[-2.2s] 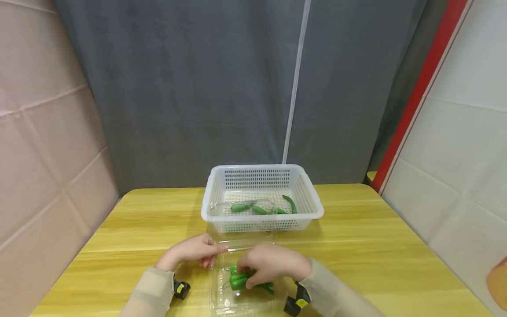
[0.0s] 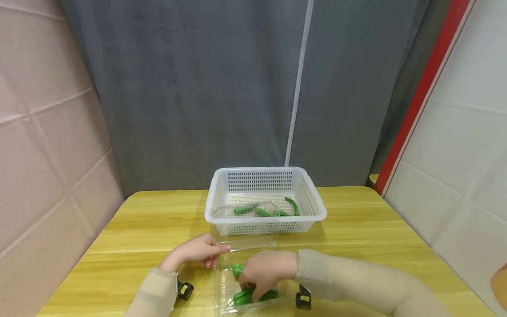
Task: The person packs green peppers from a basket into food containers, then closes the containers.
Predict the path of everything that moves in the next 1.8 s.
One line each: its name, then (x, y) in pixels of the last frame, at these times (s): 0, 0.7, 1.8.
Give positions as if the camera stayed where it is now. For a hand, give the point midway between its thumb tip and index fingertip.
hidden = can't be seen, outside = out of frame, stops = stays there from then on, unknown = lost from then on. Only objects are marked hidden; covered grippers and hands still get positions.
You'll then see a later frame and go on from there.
right hand: (250, 303) (252, 298) (272, 204)

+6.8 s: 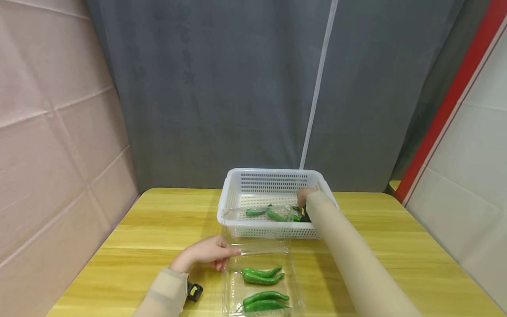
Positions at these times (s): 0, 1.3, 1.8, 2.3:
slender dark green pepper: (299, 210) (301, 206) (301, 202) (305, 200)
right hand: (302, 208) (302, 207) (301, 203) (300, 198)

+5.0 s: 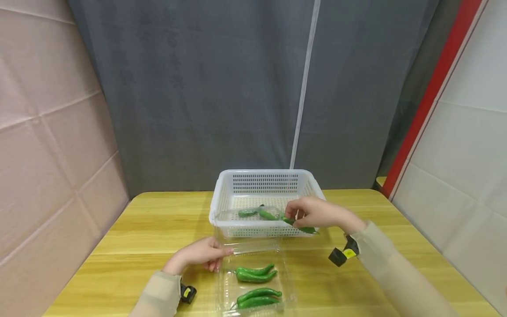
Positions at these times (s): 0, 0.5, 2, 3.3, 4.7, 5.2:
slender dark green pepper: (301, 227) (299, 234) (261, 266) (257, 282) (258, 287) (257, 288)
right hand: (293, 225) (289, 234) (252, 268) (251, 288) (249, 294) (249, 295)

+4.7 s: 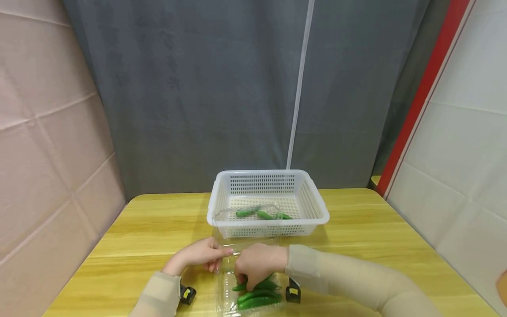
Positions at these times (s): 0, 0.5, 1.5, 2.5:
right hand: (248, 292) (248, 294) (255, 258) (278, 195)

